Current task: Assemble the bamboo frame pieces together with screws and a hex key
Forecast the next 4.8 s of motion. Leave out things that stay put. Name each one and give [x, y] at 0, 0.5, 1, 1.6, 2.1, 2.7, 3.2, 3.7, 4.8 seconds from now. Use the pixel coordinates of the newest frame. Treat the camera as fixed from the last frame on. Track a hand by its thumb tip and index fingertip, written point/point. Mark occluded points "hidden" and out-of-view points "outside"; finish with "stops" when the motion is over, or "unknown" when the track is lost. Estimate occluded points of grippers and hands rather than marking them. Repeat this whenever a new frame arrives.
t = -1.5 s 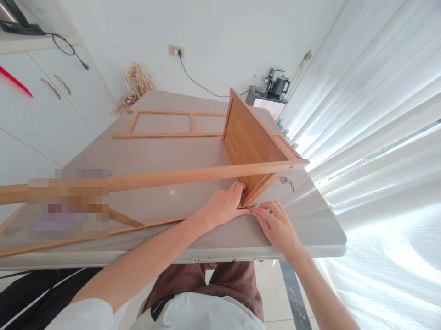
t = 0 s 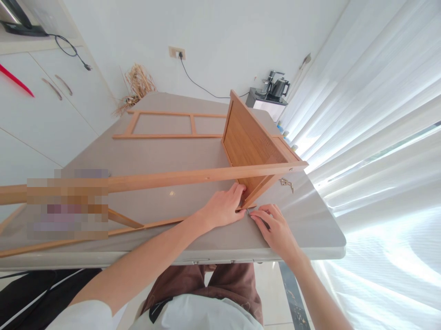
long bamboo ladder side frame: [118, 217] [118, 217] [118, 217] [117, 217] [117, 216] [115, 217] [111, 212] [112, 214] [114, 214]
metal hex key: [252, 213] [251, 214] [251, 214] [251, 213] [251, 215] [266, 214] [253, 215] stops
right hand: [256, 217]/[250, 215] [256, 216]/[249, 215] [255, 215]/[249, 214] [255, 216]/[250, 213] [256, 217]/[250, 216] [272, 218]/[266, 215] [256, 219]/[250, 218] [256, 218]/[250, 217] [259, 219]/[252, 222]

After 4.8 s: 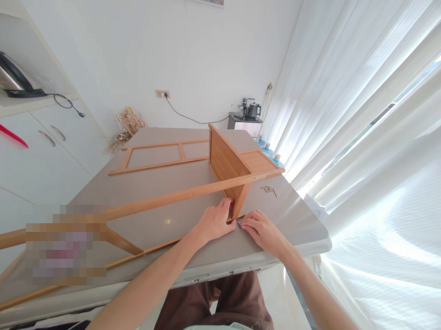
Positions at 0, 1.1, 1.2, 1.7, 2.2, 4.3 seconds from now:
left hand: [234, 219]/[231, 209] [235, 219]/[233, 209] [235, 219]/[232, 209] [236, 219]/[233, 209] [234, 223]/[233, 209] [257, 236]/[257, 240]

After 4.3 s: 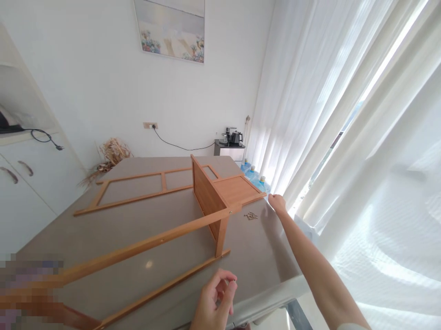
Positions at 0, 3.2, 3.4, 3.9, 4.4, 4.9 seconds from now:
long bamboo ladder side frame: [69, 316] [69, 316] [69, 316] [69, 316] [65, 316] outside
bamboo shelf panel with raised edge: [209, 200] [209, 200] [209, 200] [209, 200] [209, 200] [205, 190]
flat bamboo shelf panel: [237, 191] hidden [133, 180] [124, 195] [96, 195] [89, 185]
left hand: [233, 279]/[235, 283] [105, 195]/[120, 204] [130, 201]/[137, 204] [142, 190]/[145, 179] [103, 178]/[105, 167] [80, 156]/[93, 154]

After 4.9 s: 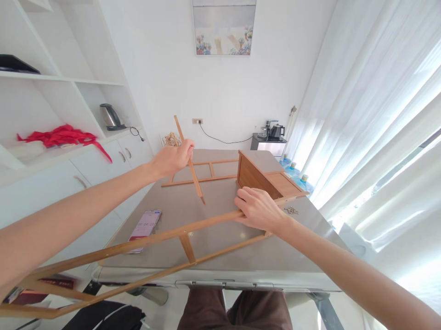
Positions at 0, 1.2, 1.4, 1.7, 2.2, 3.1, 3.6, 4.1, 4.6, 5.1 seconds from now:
long bamboo ladder side frame: [187, 247] [205, 240] [219, 236] [225, 226] [230, 229] [229, 230] [229, 233] [228, 235] [227, 212] [229, 213]
bamboo shelf panel with raised edge: [256, 181] [262, 179] [267, 178] [266, 176] [271, 173] [271, 178] [270, 179] [270, 175] stops
flat bamboo shelf panel: [192, 169] [208, 179] [215, 189] [219, 185] [217, 192] [217, 192] [218, 199] [215, 186] [218, 183] [218, 184]
left hand: [190, 151]/[192, 149] [211, 171]/[209, 164] [216, 173]/[215, 166] [221, 173]/[221, 165] [218, 178]/[218, 171] [221, 171]/[220, 171] [221, 261]/[228, 259] [233, 223]/[238, 224] [233, 222]/[233, 230] [231, 218]/[237, 220]
right hand: [228, 216]/[244, 211] [275, 178]/[283, 181] [279, 173]/[288, 176] [280, 173]/[285, 173] [268, 193]/[266, 192] [228, 218]/[227, 204] [231, 218]/[230, 205] [232, 212]/[231, 206] [238, 211]/[232, 201] [244, 223]/[240, 213]

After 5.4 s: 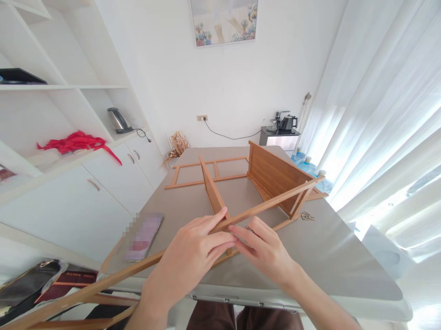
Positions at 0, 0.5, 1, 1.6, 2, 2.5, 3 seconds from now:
long bamboo ladder side frame: [226, 225] [228, 226] [228, 239] [230, 244] [232, 245] [231, 245] [229, 243]
metal hex key: hidden [257, 252] [239, 234] [247, 247] [248, 242] [245, 239] [243, 236]
left hand: [227, 240]/[234, 239] [230, 243]/[235, 246] [226, 242]/[231, 217] [220, 231]/[229, 217] [223, 231]/[230, 219] [222, 230]/[228, 218] [221, 229]/[228, 215]
right hand: [237, 238]/[231, 230] [249, 254]/[237, 242] [240, 237]/[238, 238] [236, 238]/[236, 241] [234, 234]/[235, 239] [231, 231]/[233, 236] [235, 231]/[231, 235]

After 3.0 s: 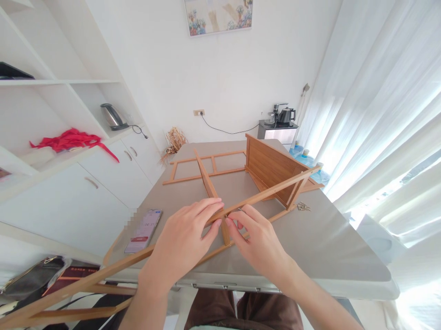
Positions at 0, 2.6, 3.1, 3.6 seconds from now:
long bamboo ladder side frame: [225, 232] hidden [224, 208] [220, 210]
flat bamboo shelf panel: [208, 184] hidden [203, 183] [199, 180]
metal hex key: [238, 225] hidden hidden [239, 205]

